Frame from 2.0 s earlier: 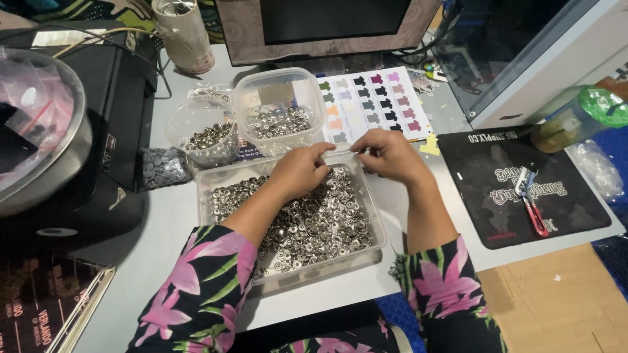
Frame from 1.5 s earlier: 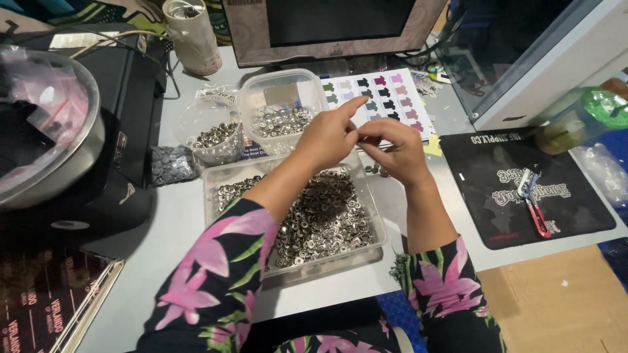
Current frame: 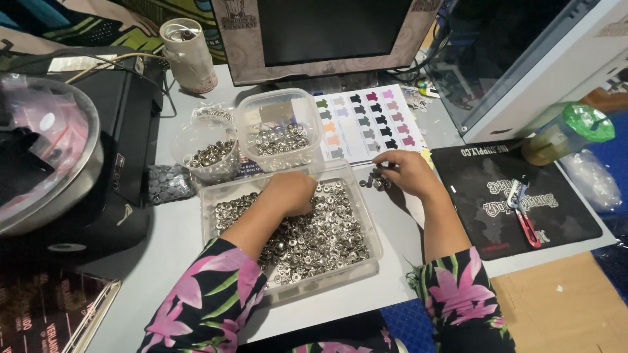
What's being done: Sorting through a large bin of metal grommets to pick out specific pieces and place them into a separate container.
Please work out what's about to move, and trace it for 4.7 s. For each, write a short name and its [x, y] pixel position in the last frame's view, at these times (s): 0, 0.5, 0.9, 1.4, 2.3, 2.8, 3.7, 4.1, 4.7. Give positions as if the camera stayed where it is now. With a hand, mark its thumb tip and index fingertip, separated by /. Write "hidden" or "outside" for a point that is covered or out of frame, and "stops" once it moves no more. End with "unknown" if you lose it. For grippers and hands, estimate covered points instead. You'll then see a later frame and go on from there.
left hand: [304, 207]/[303, 200] [322, 196]/[326, 192] [327, 189]/[341, 166] [316, 197]/[320, 194] [333, 192]/[329, 195] [335, 187]/[337, 187] [322, 219]/[324, 218] [341, 237]/[346, 229] [342, 224]/[346, 221]
right hand: [384, 174]/[373, 161] [376, 167]/[367, 160] [331, 194]/[328, 186] [372, 155]/[367, 151] [364, 167]/[363, 157] [346, 178]/[343, 174] [378, 167]/[372, 157] [382, 174]/[374, 165] [382, 178]/[374, 170]

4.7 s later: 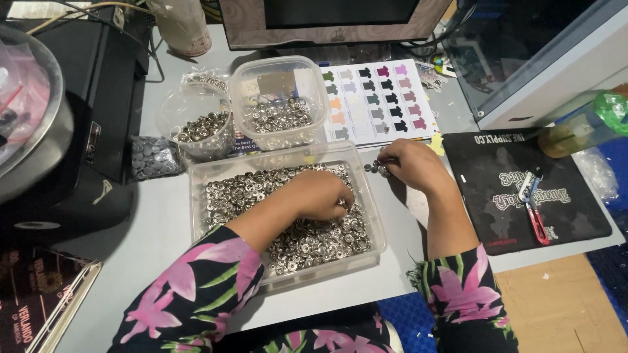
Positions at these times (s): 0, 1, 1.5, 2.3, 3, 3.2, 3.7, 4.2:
left hand: [344, 215]/[349, 211] [337, 194]/[348, 187] [346, 207]/[346, 205] [350, 178]/[358, 174] [328, 196]/[339, 196] [324, 197]/[335, 193] [343, 203]/[345, 201] [356, 249]/[359, 229]
right hand: [389, 166]/[380, 157] [386, 163]/[380, 153] [386, 161]/[379, 152] [374, 163]/[369, 155] [392, 162]/[381, 153] [392, 163]/[382, 156] stops

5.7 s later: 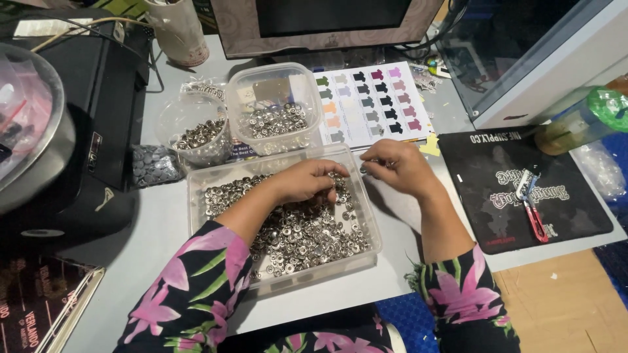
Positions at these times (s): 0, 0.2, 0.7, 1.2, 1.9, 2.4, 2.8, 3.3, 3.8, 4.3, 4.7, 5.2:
small silver metal grommet: [334, 177] [337, 174] [339, 169] [382, 157] hidden hidden hidden hidden hidden hidden hidden hidden
left hand: [329, 181]/[347, 177] [332, 178]/[353, 163] [336, 179]/[353, 160] [316, 210]/[320, 209] [300, 202]/[309, 203] [301, 212]/[308, 204] [305, 210]/[305, 206] [313, 195]/[319, 185] [301, 176]/[307, 169] [285, 179]/[286, 182] [283, 180]/[283, 187] [307, 179]/[311, 177]
right hand: [364, 166]/[360, 159] [338, 189]/[336, 178] [342, 172]/[338, 170] [386, 161]/[376, 150] [385, 165]/[375, 154] [385, 166]/[375, 156] [385, 167]/[376, 157] [316, 204]/[314, 200] [351, 161]/[345, 160] [379, 148]/[373, 139] [384, 157]/[376, 148] [355, 162]/[353, 156]

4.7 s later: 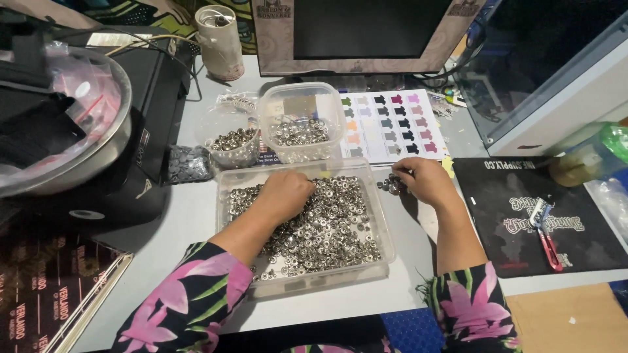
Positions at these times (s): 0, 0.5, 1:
small silver metal grommet: hidden [330, 183] [336, 200]
left hand: [302, 190]/[302, 197] [327, 189]/[331, 188] [334, 200]/[342, 188]
right hand: [401, 175]/[393, 166] [374, 178]/[371, 171] [338, 206]/[336, 196]

